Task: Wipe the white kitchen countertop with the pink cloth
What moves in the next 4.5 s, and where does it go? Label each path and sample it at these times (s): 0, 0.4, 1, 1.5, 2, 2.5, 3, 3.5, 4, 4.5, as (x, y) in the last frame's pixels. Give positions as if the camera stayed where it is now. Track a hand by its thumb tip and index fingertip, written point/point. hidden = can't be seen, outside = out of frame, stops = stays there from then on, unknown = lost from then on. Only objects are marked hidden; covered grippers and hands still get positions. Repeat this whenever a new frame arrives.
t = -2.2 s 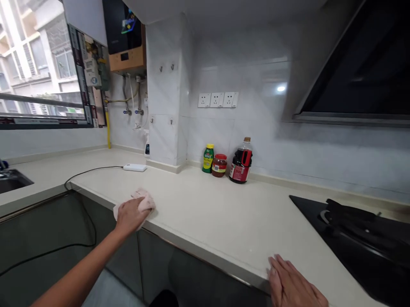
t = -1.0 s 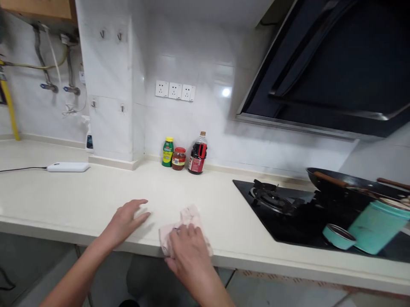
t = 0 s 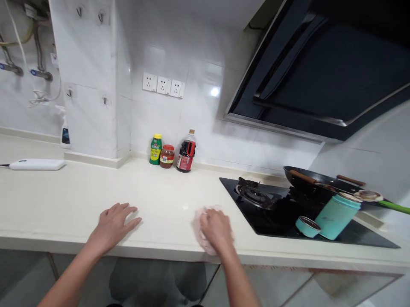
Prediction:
pink cloth: (209, 229) (144, 220) (238, 233) (225, 206) (196, 180) (118, 193) (210, 192) (164, 198) (183, 206) (196, 217)
left hand: (136, 218)/(135, 211) (132, 213)/(134, 208) (136, 219)/(135, 212) (136, 228)/(137, 214) (136, 227)/(140, 212) (135, 222)/(136, 212) (133, 223)/(135, 214) (135, 217)/(133, 206) stops
right hand: (204, 215)/(202, 218) (140, 246)/(143, 222) (247, 248)/(244, 235) (228, 207)/(228, 203) (190, 180)/(195, 177) (116, 206)/(114, 192) (210, 193)/(213, 192) (159, 209)/(162, 202) (190, 218)/(188, 213) (195, 229)/(196, 225)

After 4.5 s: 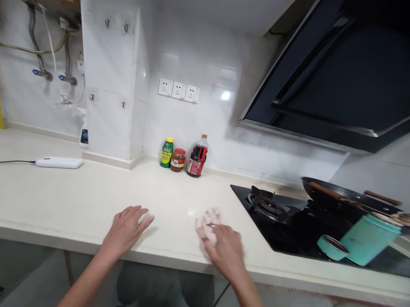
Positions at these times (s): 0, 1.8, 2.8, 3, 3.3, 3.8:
pink cloth: (209, 226) (221, 184) (312, 255) (298, 249) (255, 238) (166, 240)
left hand: (149, 219)/(148, 213) (140, 220)/(139, 215) (148, 220)/(145, 214) stops
right hand: (209, 239)/(209, 234) (219, 186)/(224, 185) (322, 257)/(321, 246) (302, 247)/(305, 244) (254, 247)/(256, 239) (163, 269)/(168, 244)

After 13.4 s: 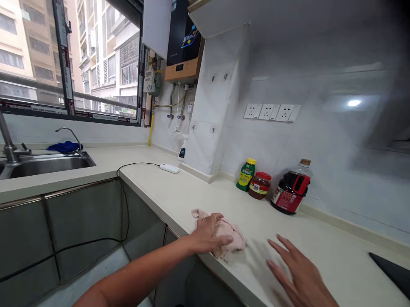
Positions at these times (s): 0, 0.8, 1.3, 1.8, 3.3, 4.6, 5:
pink cloth: (223, 233) (233, 225) (247, 218) (258, 213) (227, 201) (231, 250) (210, 241)
left hand: (233, 243)/(224, 218) (195, 209)/(195, 206) (202, 219)/(199, 212) (203, 216)/(200, 206) (200, 207)/(198, 202) (214, 221)/(214, 222) (212, 213)/(212, 216)
right hand: (275, 263)/(269, 246) (233, 241)/(235, 227) unknown

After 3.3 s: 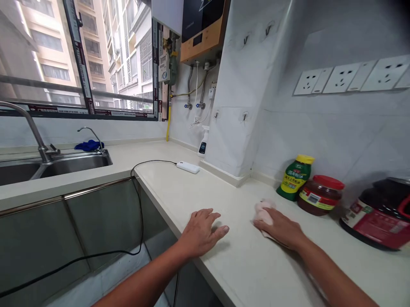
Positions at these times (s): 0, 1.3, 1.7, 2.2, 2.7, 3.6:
pink cloth: (265, 216) outside (244, 289) hidden outside hidden
left hand: (227, 230)/(222, 217) (250, 259)/(249, 255) (247, 246)/(244, 244) (252, 272)/(248, 255) outside outside
right hand: (256, 220)/(261, 210) outside/(272, 293) outside/(230, 278) unknown

